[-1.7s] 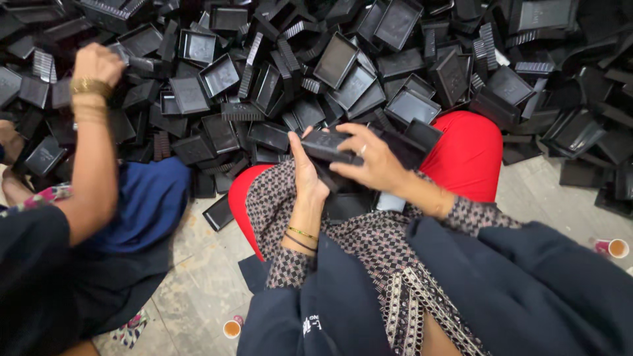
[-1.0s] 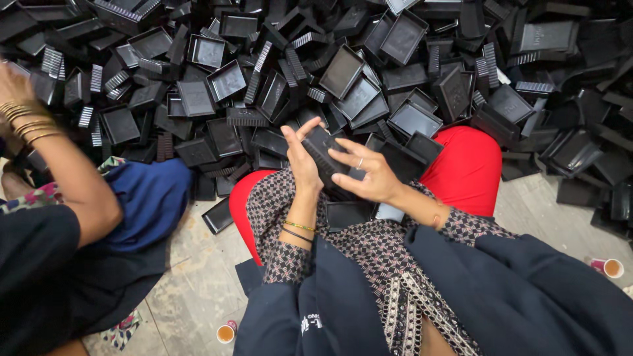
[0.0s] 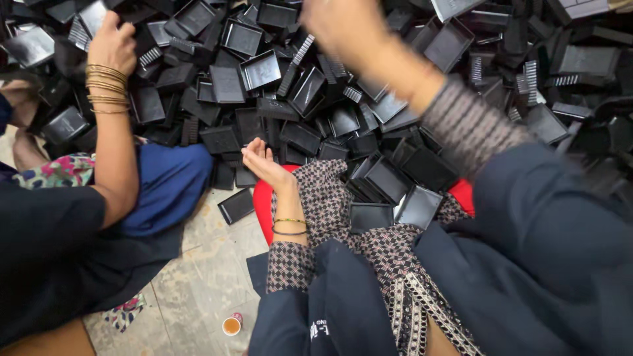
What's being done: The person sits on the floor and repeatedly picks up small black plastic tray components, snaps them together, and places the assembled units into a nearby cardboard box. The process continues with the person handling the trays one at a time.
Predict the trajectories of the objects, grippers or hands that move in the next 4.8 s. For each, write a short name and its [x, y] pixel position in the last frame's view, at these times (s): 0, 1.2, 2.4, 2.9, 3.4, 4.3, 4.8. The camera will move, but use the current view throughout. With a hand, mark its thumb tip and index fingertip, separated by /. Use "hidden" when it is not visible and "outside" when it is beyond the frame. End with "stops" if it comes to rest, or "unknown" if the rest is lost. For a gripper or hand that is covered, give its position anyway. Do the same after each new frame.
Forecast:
black plastic tray: [301, 137] [310, 189] [351, 153] hidden hidden hidden hidden
black plastic tray: hidden hidden hidden [374, 170] [364, 172] [365, 158] [354, 170]
left hand: [242, 151]/[252, 139] [295, 164]/[297, 158] [357, 143]/[343, 115] [295, 134]/[298, 122] [339, 154]/[333, 139] [336, 134]/[350, 126] [308, 137]/[340, 142]

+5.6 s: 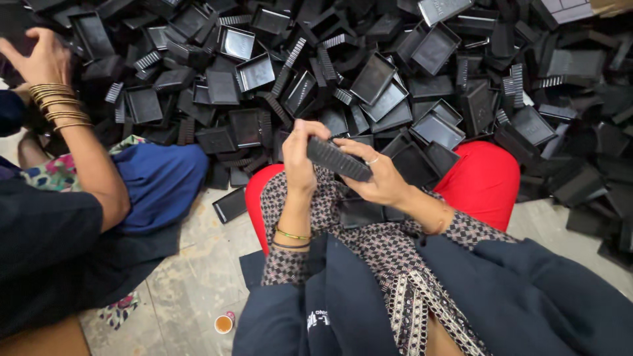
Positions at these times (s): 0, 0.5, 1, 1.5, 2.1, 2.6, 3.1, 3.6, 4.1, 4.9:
black plastic tray: hidden hidden [363, 169] [350, 176] [354, 153] [339, 159] [339, 168] hidden hidden hidden
black plastic tray: [373, 78] [373, 78] [373, 78] [373, 78] [373, 78] [373, 78] [373, 78] [373, 78] [347, 150] [351, 152]
black plastic tray: hidden hidden hidden hidden hidden hidden [358, 157] [358, 157] [331, 156] [338, 157]
left hand: [293, 124]/[318, 140] [264, 128]/[301, 152] [249, 142]/[271, 129] [352, 159]/[341, 138] [341, 138]/[346, 138] [298, 134]/[326, 125] [306, 135]/[318, 148] [275, 136]/[287, 125] [321, 141]/[307, 124] [303, 137]/[325, 121]
right hand: [340, 177]/[338, 146] [347, 182]/[350, 162] unknown

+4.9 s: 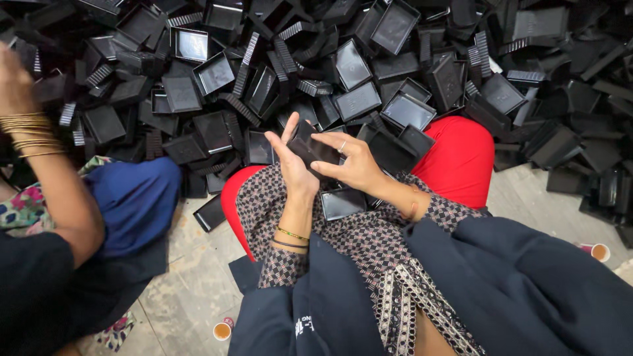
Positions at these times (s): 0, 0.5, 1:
left hand: [274, 135]/[295, 114] [301, 133]/[288, 109] [248, 157]/[249, 146]
right hand: [315, 168]/[315, 136] [325, 152]/[316, 138] unknown

